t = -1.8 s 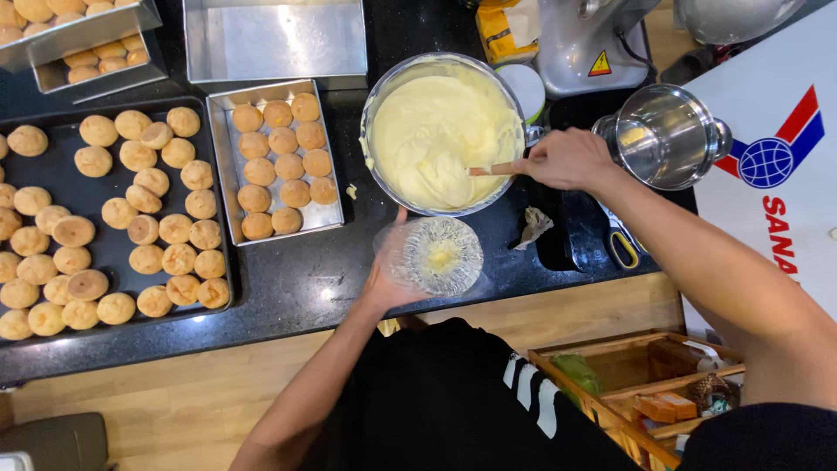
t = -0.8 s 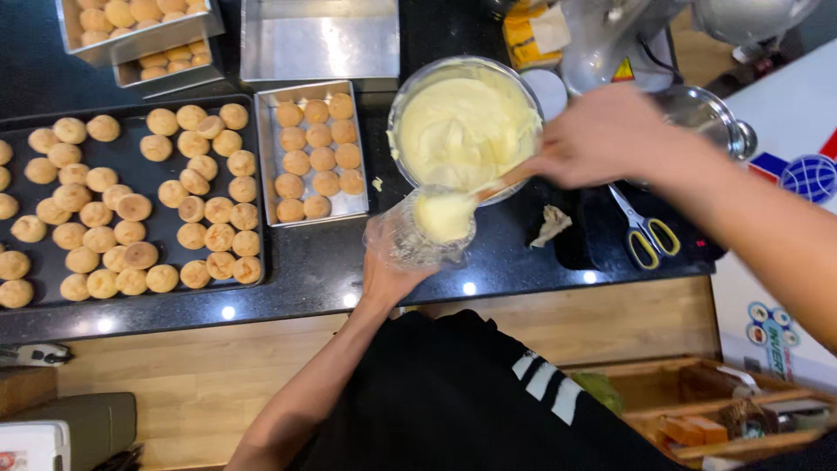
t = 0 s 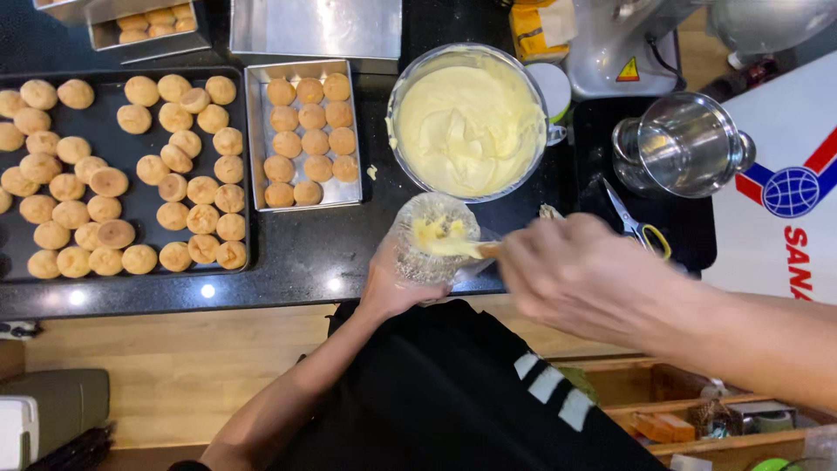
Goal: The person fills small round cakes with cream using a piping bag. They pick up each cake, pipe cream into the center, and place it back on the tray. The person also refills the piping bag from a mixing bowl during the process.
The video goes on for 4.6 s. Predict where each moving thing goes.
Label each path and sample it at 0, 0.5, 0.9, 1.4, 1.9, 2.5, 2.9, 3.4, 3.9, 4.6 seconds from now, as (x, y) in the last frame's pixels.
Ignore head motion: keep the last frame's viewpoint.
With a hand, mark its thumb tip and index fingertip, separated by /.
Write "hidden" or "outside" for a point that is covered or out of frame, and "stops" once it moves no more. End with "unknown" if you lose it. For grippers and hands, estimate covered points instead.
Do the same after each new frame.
spatula with wooden handle: (487, 249) (526, 93) (494, 154) (503, 140) (481, 180) (518, 146) (507, 143) (500, 145) (515, 146) (532, 119)
clear plastic piping bag: (433, 237) (428, 237) (426, 229) (386, 220) (409, 207) (399, 211) (427, 221) (398, 209) (408, 203) (410, 211)
tall clear glass: (433, 239) (428, 240) (426, 231) (388, 223) (409, 212) (398, 218) (427, 224) (397, 213) (407, 207) (409, 217)
left hand: (446, 285)/(420, 225) (433, 266)/(420, 207) (431, 257)/(421, 199) (406, 254)/(388, 204) (419, 249)/(390, 193) (416, 254)/(390, 195) (430, 255)/(426, 194) (406, 256)/(392, 190) (416, 242)/(401, 180) (421, 254)/(400, 187)
right hand: (536, 265)/(543, 243) (564, 93)/(599, 92) (512, 153)/(533, 152) (542, 160)/(552, 170) (522, 172)/(548, 159) (562, 147)/(606, 131) (527, 139)/(556, 133) (537, 156)/(551, 174) (561, 140)/(583, 130) (582, 115)/(625, 90)

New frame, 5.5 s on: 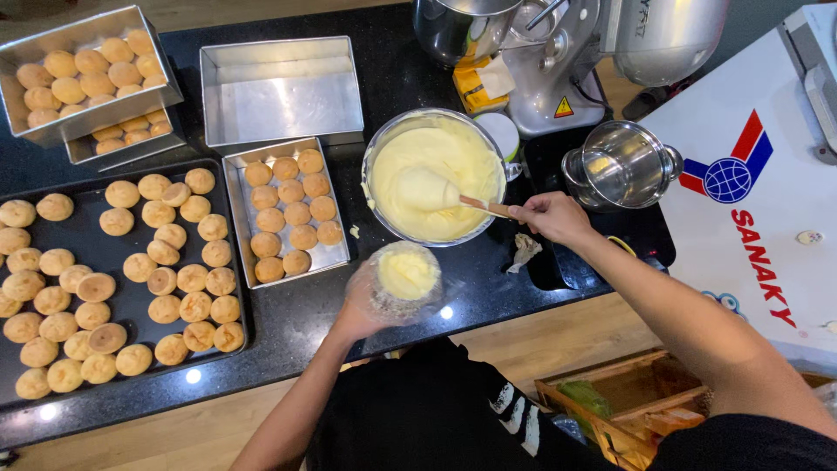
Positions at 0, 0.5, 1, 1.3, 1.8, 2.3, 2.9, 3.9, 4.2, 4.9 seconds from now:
spatula with wooden handle: (481, 205) (500, 202) (463, 303) (472, 276) (470, 197) (449, 220) (476, 209) (469, 195) (475, 201) (465, 211)
clear plastic piping bag: (405, 276) (398, 264) (419, 279) (389, 277) (400, 295) (401, 292) (381, 268) (401, 287) stops
tall clear glass: (405, 280) (397, 275) (421, 294) (396, 295) (399, 302) (398, 297) (377, 280) (402, 291) stops
left hand: (415, 316)/(396, 254) (406, 306)/(387, 249) (426, 327)/(410, 265) (409, 325)/(406, 287) (401, 314)/(388, 269) (413, 318)/(387, 271) (407, 297)/(375, 250) (415, 315)/(384, 267) (386, 320)/(365, 280) (338, 294)/(358, 302)
right hand: (512, 210)/(524, 223) (545, 190)/(558, 195) (462, 244)/(475, 229) (523, 249)/(529, 229) (483, 189)/(516, 176) (476, 215)/(493, 225) (532, 209)/(542, 216) (497, 189)/(514, 189) (532, 177)/(519, 199) (457, 275)/(434, 275)

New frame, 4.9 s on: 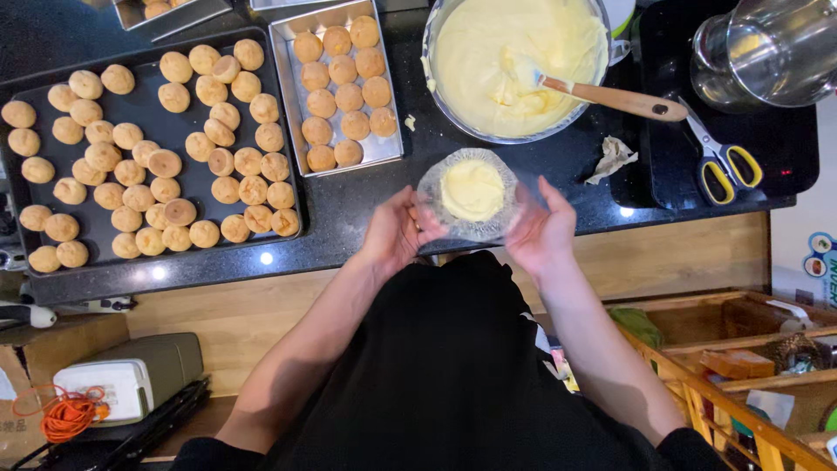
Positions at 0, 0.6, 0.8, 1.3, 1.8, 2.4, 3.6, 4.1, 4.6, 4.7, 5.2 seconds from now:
clear plastic piping bag: (472, 192) (478, 188) (477, 195) (511, 178) (516, 194) (579, 167) (561, 51) (595, 48) (582, 57) (581, 59) (609, 76)
left hand: (407, 187)/(427, 199) (387, 183)/(387, 196) (395, 188)/(391, 196) (488, 196)/(480, 164) (492, 208)/(484, 201) (591, 148)/(541, 104) (562, 96)/(537, 18) (561, 110)/(574, 27) (571, 109)/(590, 51) (551, 119)/(586, 72) (596, 104)/(590, 41)
right hand: (544, 183)/(516, 179) (608, 181)/(587, 168) (594, 191)/(578, 181) (527, 203)/(527, 168) (540, 158)/(559, 130) (566, 229)/(562, 134) outside outside (642, 17)/outside (640, 18)/(590, 2) (681, 37)/(626, 20)

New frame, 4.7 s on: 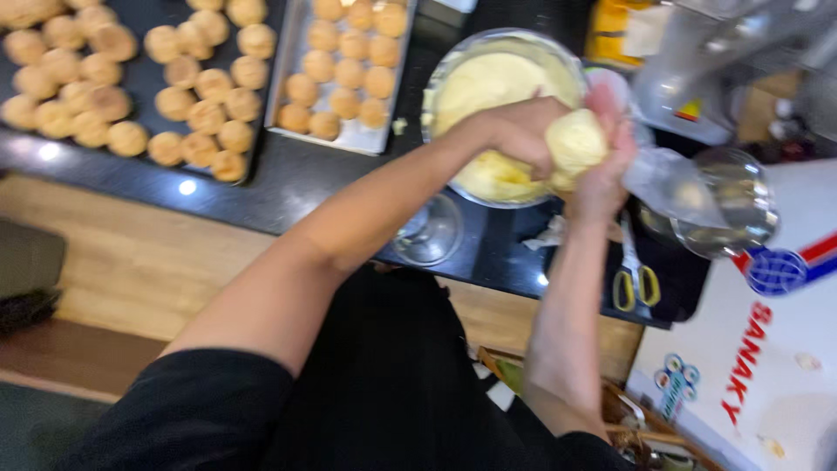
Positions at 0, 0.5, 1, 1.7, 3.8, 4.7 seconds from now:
clear plastic piping bag: (577, 143) (594, 167) (613, 177) (597, 175) (504, 152) (557, 205)
small round cake: (112, 42) (112, 42) (112, 42) (112, 42) outside (406, 40)
left hand: (534, 182)/(576, 155) (575, 185)/(590, 131) (572, 210)/(612, 130) (460, 148)/(451, 73) (109, 3)/outside (401, 51)/(412, 27)
right hand: (634, 131)/(601, 99) (658, 161)/(623, 127) (684, 181)/(641, 196) (680, 196)/(644, 207) (528, 172)/(531, 144) (617, 237)/(613, 240)

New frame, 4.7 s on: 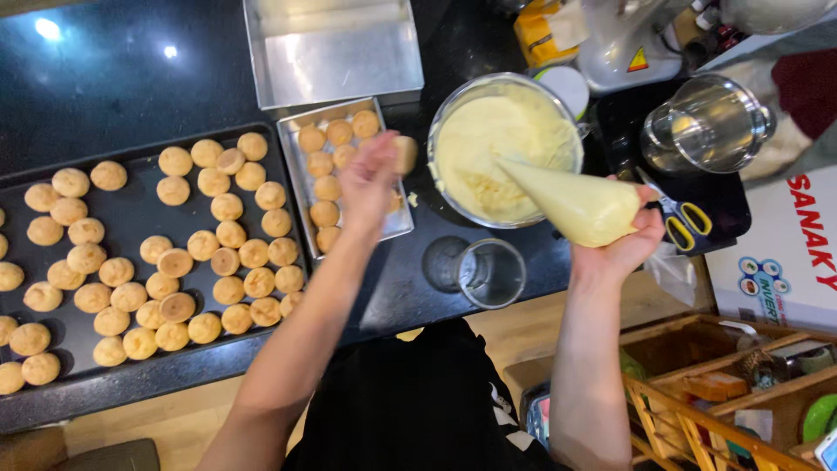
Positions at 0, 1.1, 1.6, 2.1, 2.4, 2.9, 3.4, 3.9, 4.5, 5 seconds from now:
small round cake: (403, 154) (501, 187) (500, 194) (496, 195) (493, 195) (481, 194) (434, 191) (423, 186) hidden hidden
left hand: (391, 157)/(389, 135) (493, 193)/(490, 168) (495, 202)/(495, 177) (495, 203)/(494, 175) (491, 197)/(491, 172) (484, 200)/(483, 178) (443, 193)/(432, 177) (435, 186)/(422, 176) (388, 229)/(386, 218) (390, 230)/(385, 222)
right hand: (648, 206)/(648, 211) (671, 177)/(654, 208) (672, 183)/(653, 213) (670, 184)/(654, 212) (678, 181)/(658, 209) (662, 186)/(652, 207) (667, 194)/(664, 214) (671, 198)/(664, 216) (669, 191)/(659, 211) (668, 195)/(658, 213)

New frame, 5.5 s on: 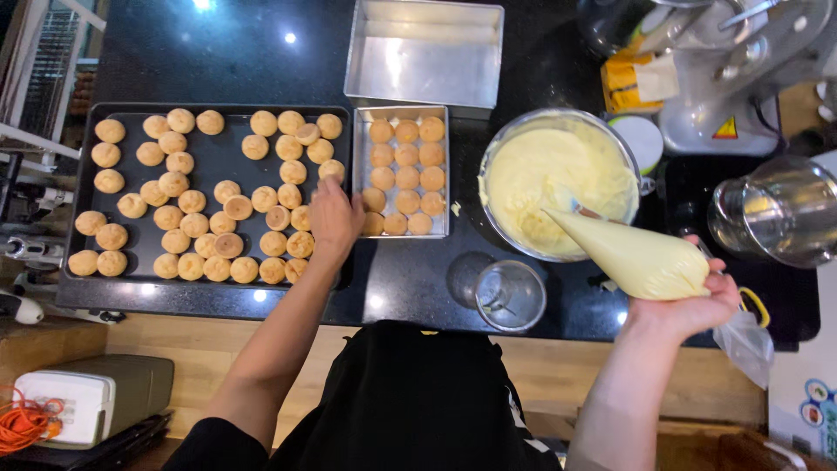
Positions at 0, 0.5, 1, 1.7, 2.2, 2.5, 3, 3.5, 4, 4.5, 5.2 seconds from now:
clear plastic piping bag: (641, 258) (657, 245) (676, 295) (659, 287) (645, 278) (635, 256) (626, 246) (635, 254) (640, 259) (630, 253) (612, 253)
rectangular metal tin of cakes: (400, 171) (396, 176) (228, 16) (222, 27) stops
empty rectangular metal tin: (425, 52) (425, 52) (425, 52) (425, 52) (415, 97) (429, 132) (428, 142) (422, 149) (408, 167) (375, 211) (376, 212)
steel mixing bowl of cream: (558, 184) (558, 184) (558, 184) (558, 184) (558, 184) (558, 184) (558, 184) (558, 184) (558, 184) (558, 184) (545, 200)
left hand: (362, 195)/(342, 182) (352, 205)/(347, 208) (213, 62)/(217, 78) (351, 98)/(340, 86) (384, 176)/(380, 167) (384, 211)/(386, 201) (396, 218)/(393, 216) (391, 227)/(386, 221) (390, 252)/(391, 245) (414, 291)/(403, 288) (478, 255)/(481, 233)
right hand: (723, 277)/(712, 288) (742, 269)/(739, 266) (771, 341)/(750, 347) (740, 330)/(733, 336) (729, 310)/(724, 313) (721, 277)/(709, 294) (715, 258)/(704, 274) (721, 270)/(712, 282) (725, 277)/(716, 294) (710, 268)/(701, 280) (696, 267)/(684, 281)

